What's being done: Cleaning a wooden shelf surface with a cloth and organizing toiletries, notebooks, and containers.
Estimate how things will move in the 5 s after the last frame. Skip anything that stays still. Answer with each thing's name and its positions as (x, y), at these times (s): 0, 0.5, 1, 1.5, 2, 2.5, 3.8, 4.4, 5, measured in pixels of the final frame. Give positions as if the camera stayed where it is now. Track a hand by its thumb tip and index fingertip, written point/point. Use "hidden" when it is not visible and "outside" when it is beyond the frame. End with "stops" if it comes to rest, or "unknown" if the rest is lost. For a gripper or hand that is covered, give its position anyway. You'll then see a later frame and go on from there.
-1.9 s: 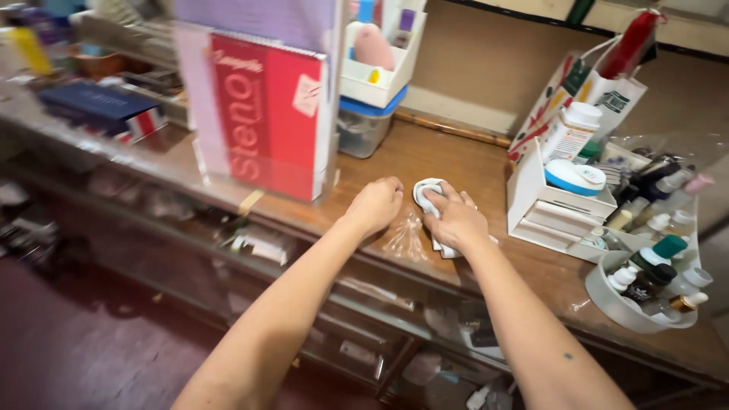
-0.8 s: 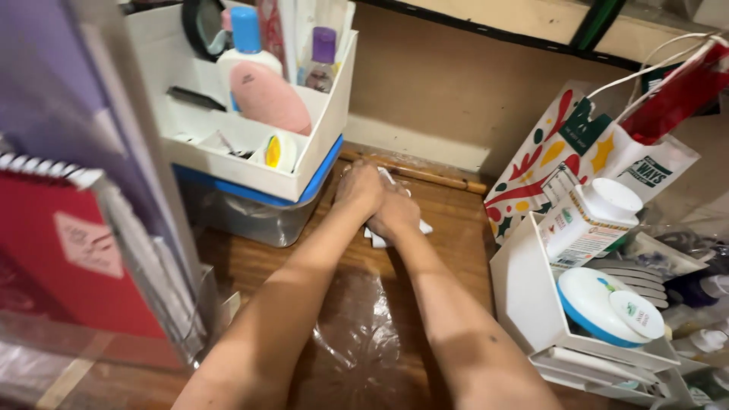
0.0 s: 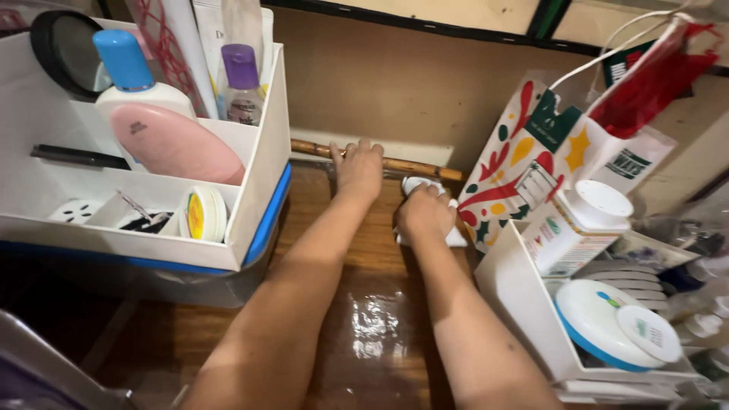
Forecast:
white sock cloth: (431, 207) (330, 186) (293, 186) (395, 229) (324, 227) (306, 323) outside (440, 334) (351, 250)
wooden stick: (378, 163) (374, 162) (365, 165) (386, 179) (378, 182) stops
left hand: (371, 162)/(377, 154) (371, 159)/(372, 154) (357, 165)/(360, 159) (366, 174)/(366, 173) (359, 181)/(360, 181) (369, 273)/(368, 267) outside (402, 324)/(381, 319) (342, 281)/(327, 274)
right hand: (410, 206)/(422, 191) (325, 198)/(330, 188) (294, 210)/(274, 202) (369, 226)/(356, 210) (304, 225)/(314, 221) (293, 336)/(275, 318) outside (421, 304)/(444, 258) (324, 245)/(322, 209)

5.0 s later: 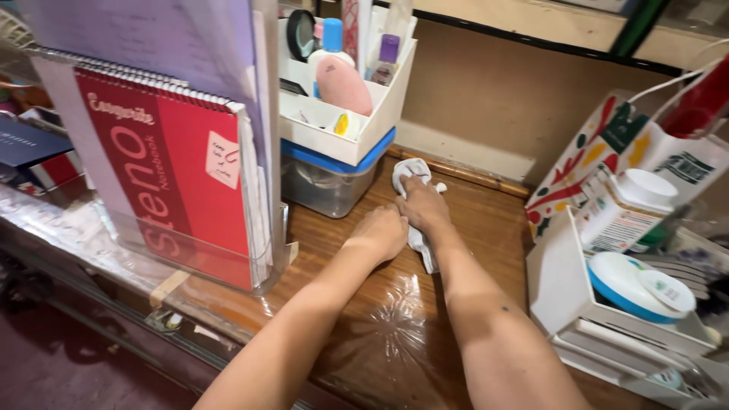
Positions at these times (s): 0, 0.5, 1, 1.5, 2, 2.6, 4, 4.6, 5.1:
white sock cloth: (417, 211) (393, 244) outside (439, 328) outside (336, 335) (355, 314) stops
clear file holder with red steno notebook and purple folders: (165, 148) (165, 148) (165, 148) (165, 148) (165, 148) (165, 148) (183, 137) (171, 128) (349, 106)
left hand: (404, 216)/(394, 215) (380, 226)/(371, 211) (320, 304)/(307, 304) (332, 354)/(323, 333) (378, 374)/(370, 356) (298, 337)/(294, 315) (154, 224)/(107, 177) (150, 219)/(133, 179) (283, 217)/(246, 177)
right hand: (398, 198)/(403, 176) (362, 231)/(364, 211) (307, 384)/(306, 363) (452, 356)/(424, 295) outside/(491, 369) (324, 342)/(327, 316) (232, 260)/(284, 205) (243, 263)/(277, 212) (403, 284)/(456, 194)

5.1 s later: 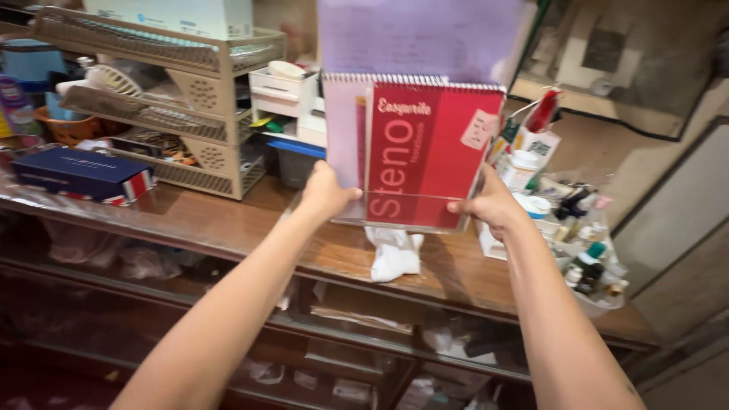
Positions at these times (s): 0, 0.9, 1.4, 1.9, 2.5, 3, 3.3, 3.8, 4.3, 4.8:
clear file holder with red steno notebook and purple folders: (416, 120) (477, 150) (465, 159) (453, 143) (446, 139) (445, 136) (443, 134) (450, 139) (451, 147) (458, 154)
left hand: (358, 192)/(324, 170) (407, 197)/(383, 178) (406, 207)/(380, 185) (408, 188)/(378, 171) (410, 181)/(380, 165) (410, 182)/(375, 163) (409, 186)/(376, 166) (413, 186)/(377, 168) (409, 195)/(372, 176) (410, 201)/(374, 191)
right hand: (449, 207)/(463, 161) (478, 220)/(505, 195) (469, 222)/(500, 201) (457, 198)/(478, 184) (455, 190)/(474, 177) (445, 194)/(472, 175) (440, 198)/(462, 173) (450, 196)/(459, 192) (451, 207)/(461, 205) (461, 215)/(468, 213)

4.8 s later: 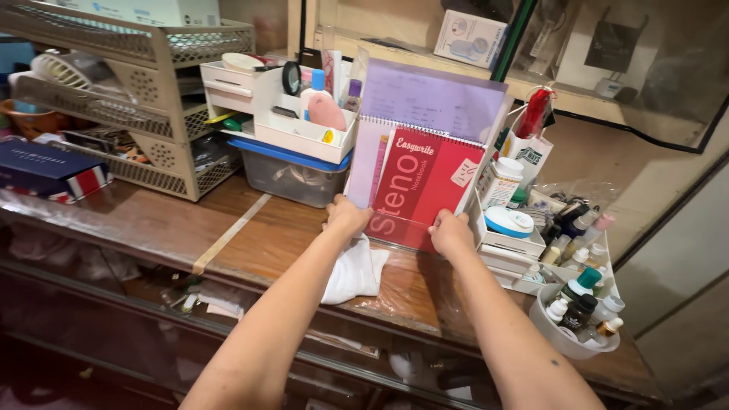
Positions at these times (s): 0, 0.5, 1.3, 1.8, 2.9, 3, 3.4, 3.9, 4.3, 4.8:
clear file holder with red steno notebook and purple folders: (421, 159) (437, 173) stops
left hand: (372, 209)/(336, 196) (358, 195)/(344, 199) outside unknown
right hand: (430, 227)/(439, 225) (383, 216)/(388, 221) outside unknown

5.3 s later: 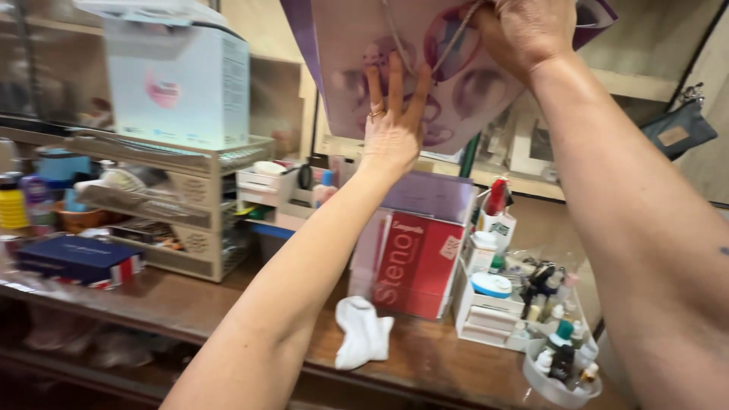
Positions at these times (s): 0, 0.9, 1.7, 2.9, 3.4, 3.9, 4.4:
purple and white balloon gift bag: (433, 68) (458, 117) (462, 123) (455, 130) (458, 127) (463, 136) (466, 138)
left hand: (414, 121)/(426, 69) (455, 153)/(452, 113) (461, 155)/(458, 120) (415, 173)/(406, 169) (363, 203)/(367, 200) (361, 225)/(365, 227) (364, 230)/(369, 232)
right hand: (477, 16)/(482, 12) (476, 74)/(485, 64) (495, 81)/(488, 69) (487, 83)/(484, 76) (496, 87)/(494, 79) (496, 86)/(496, 81) (498, 95)/(495, 84)

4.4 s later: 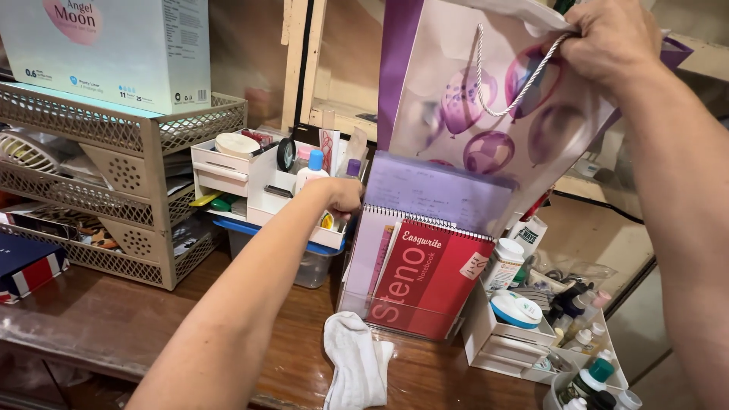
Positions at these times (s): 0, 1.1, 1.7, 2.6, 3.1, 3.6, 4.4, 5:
purple and white balloon gift bag: (501, 105) (471, 115) (474, 129) (461, 135) (435, 142) (436, 143) (430, 142) (450, 144)
left hand: (354, 211)/(361, 214) (355, 210)/(359, 214) (357, 209)/(358, 209) (371, 172)/(373, 173) (372, 169)/(371, 188) (372, 175)/(375, 182) (380, 142)/(385, 161) (380, 244)/(368, 222)
right hand: (560, 44)/(557, 27) (517, 66)/(521, 52) (520, 104)/(520, 93) (501, 126)/(500, 117) (470, 153)/(472, 144) (471, 167)/(459, 142) (459, 147)/(461, 137) (428, 247)/(430, 231)

